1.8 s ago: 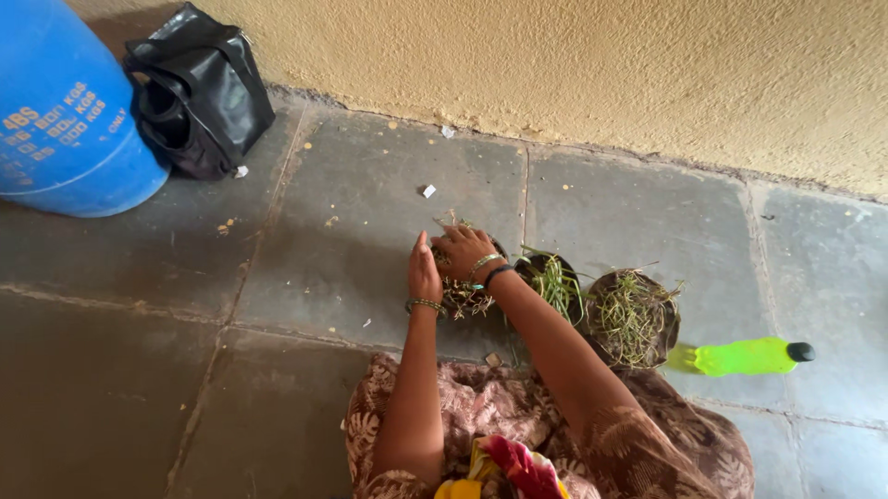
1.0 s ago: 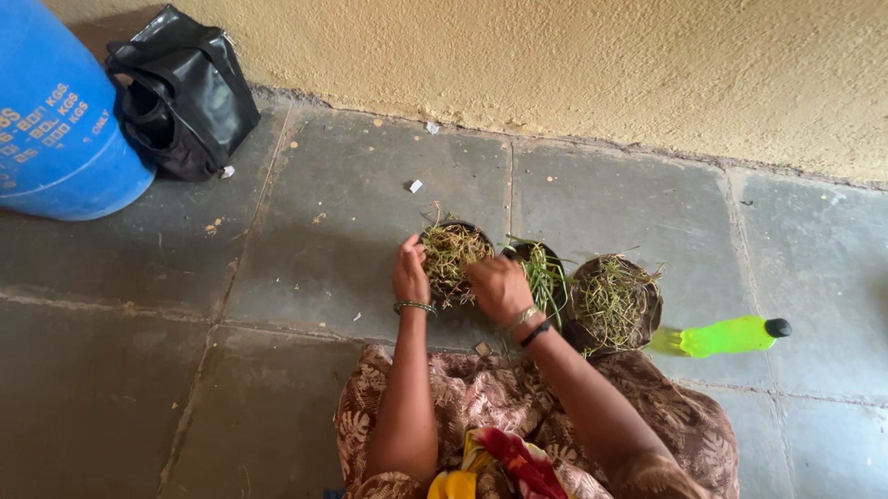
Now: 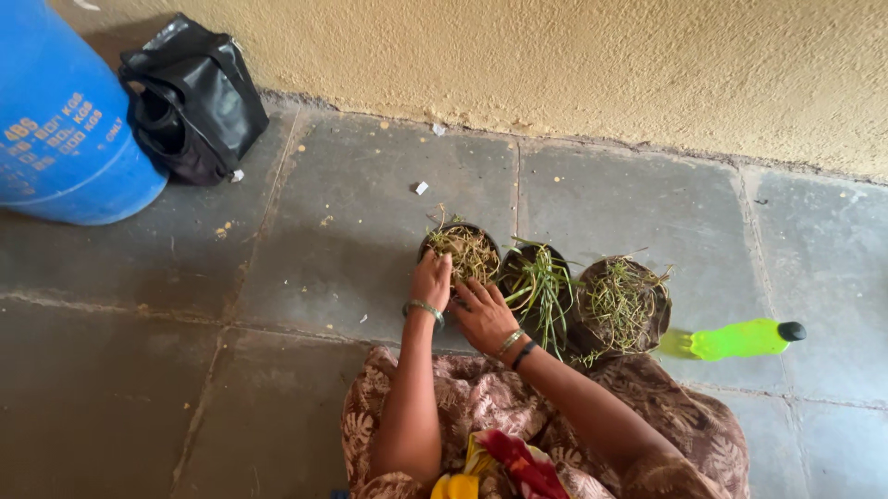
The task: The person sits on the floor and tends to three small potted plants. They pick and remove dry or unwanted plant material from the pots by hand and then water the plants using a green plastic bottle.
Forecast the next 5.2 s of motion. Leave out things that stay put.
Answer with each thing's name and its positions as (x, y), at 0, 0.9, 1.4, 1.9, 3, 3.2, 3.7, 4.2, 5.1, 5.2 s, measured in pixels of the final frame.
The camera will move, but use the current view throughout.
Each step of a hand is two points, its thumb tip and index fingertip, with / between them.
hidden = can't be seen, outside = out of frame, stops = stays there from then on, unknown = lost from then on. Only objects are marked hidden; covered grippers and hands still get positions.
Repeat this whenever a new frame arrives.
left hand: (448, 256)/(446, 253) (454, 244)/(437, 223) (462, 291)/(458, 258) (462, 294)/(471, 277) (452, 267)/(450, 242) (444, 262)/(440, 246) (430, 260)/(430, 250) (437, 264)/(436, 253) stops
right hand: (459, 324)/(452, 305) (456, 248)/(454, 228) (470, 294)/(469, 273) (458, 323)/(465, 287) (470, 268)/(465, 241) (495, 295)/(490, 287) (513, 358)/(507, 341) (503, 346)/(504, 338) (474, 278)/(464, 269) (471, 268)/(464, 258)

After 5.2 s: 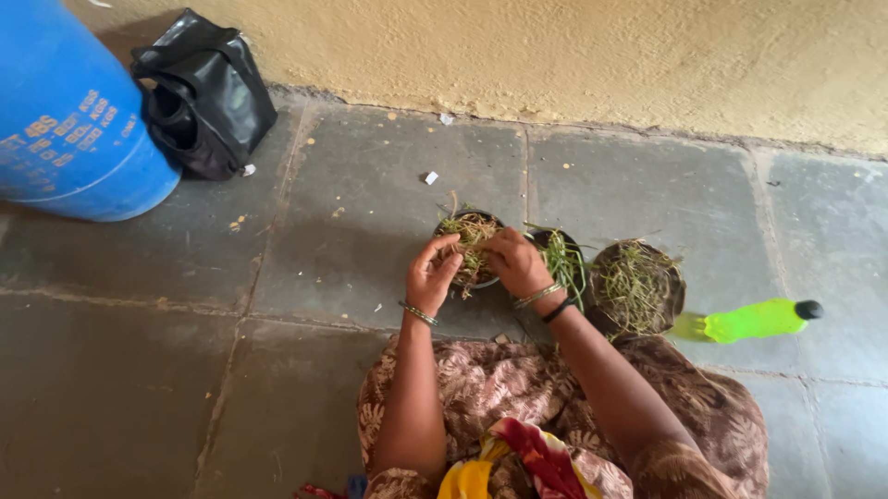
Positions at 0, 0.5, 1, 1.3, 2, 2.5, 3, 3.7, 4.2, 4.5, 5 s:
left hand: (459, 258)/(456, 240) (432, 242)/(431, 233) (431, 239)/(432, 234) (436, 237)/(433, 231) (459, 260)/(454, 247) (435, 248)/(431, 240) (458, 261)/(457, 244) (434, 246)/(441, 233) (540, 269)/(536, 239) (548, 270)/(539, 244) (544, 276)/(547, 261)
right hand: (488, 257)/(481, 247) (472, 229)/(466, 220) (471, 237)/(463, 228) (473, 240)/(464, 232) (476, 243)/(468, 236) (456, 221)/(450, 208) (473, 248)/(473, 219) (590, 233)/(585, 221) (529, 233)/(533, 215) (541, 273)/(541, 249) (569, 311)/(555, 293)

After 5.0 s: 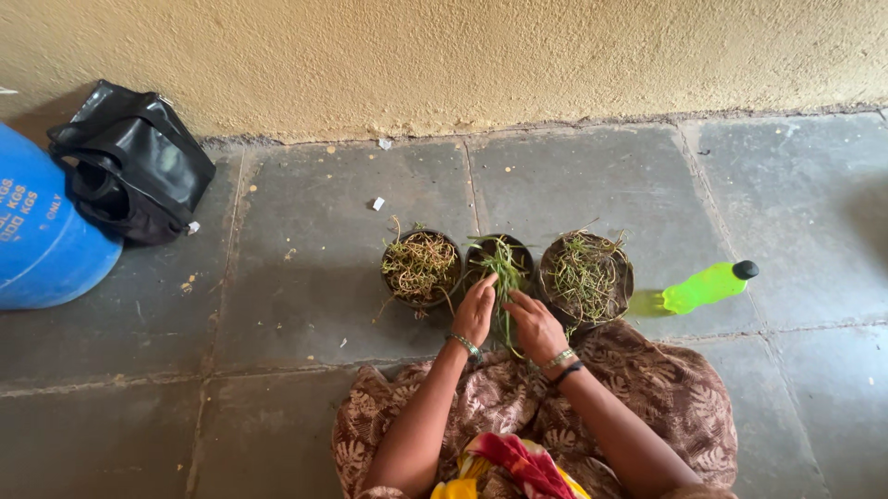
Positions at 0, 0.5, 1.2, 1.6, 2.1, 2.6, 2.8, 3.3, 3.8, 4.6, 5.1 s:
left hand: (487, 289)/(491, 272) (462, 269)/(467, 247) (485, 283)/(482, 265) (509, 306)/(507, 292) (550, 267)/(550, 253) (579, 263)/(554, 242) (581, 278)/(560, 254) (585, 308)/(571, 290) (584, 236)/(567, 219) (581, 318)/(574, 286) (556, 310)/(556, 293)
right hand: (521, 317)/(504, 303) (487, 236)/(494, 216) (492, 301)/(488, 278) (519, 323)/(511, 306) (592, 229)/(590, 217) (568, 262)/(561, 236) (576, 279)/(565, 247) (587, 312)/(580, 288) (594, 228)/(600, 209) (601, 294)/(599, 270) (594, 271)/(587, 256)

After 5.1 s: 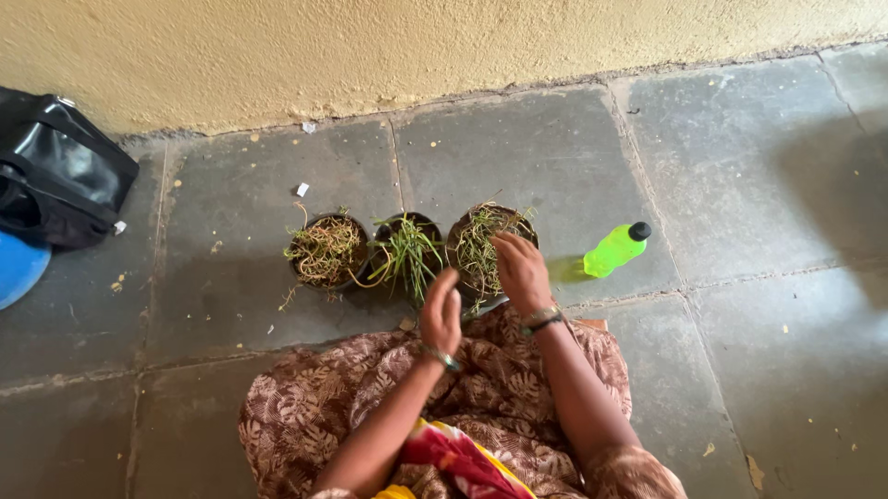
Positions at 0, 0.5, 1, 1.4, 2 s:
left hand: (456, 291)/(459, 274) (443, 275)/(446, 260) (473, 305)/(490, 308) (468, 289)/(458, 272) (408, 319)/(412, 309)
right hand: (498, 249)/(492, 234) (487, 291)/(477, 269) (525, 257)/(523, 249) (494, 293)/(496, 262) (595, 260)/(648, 239)

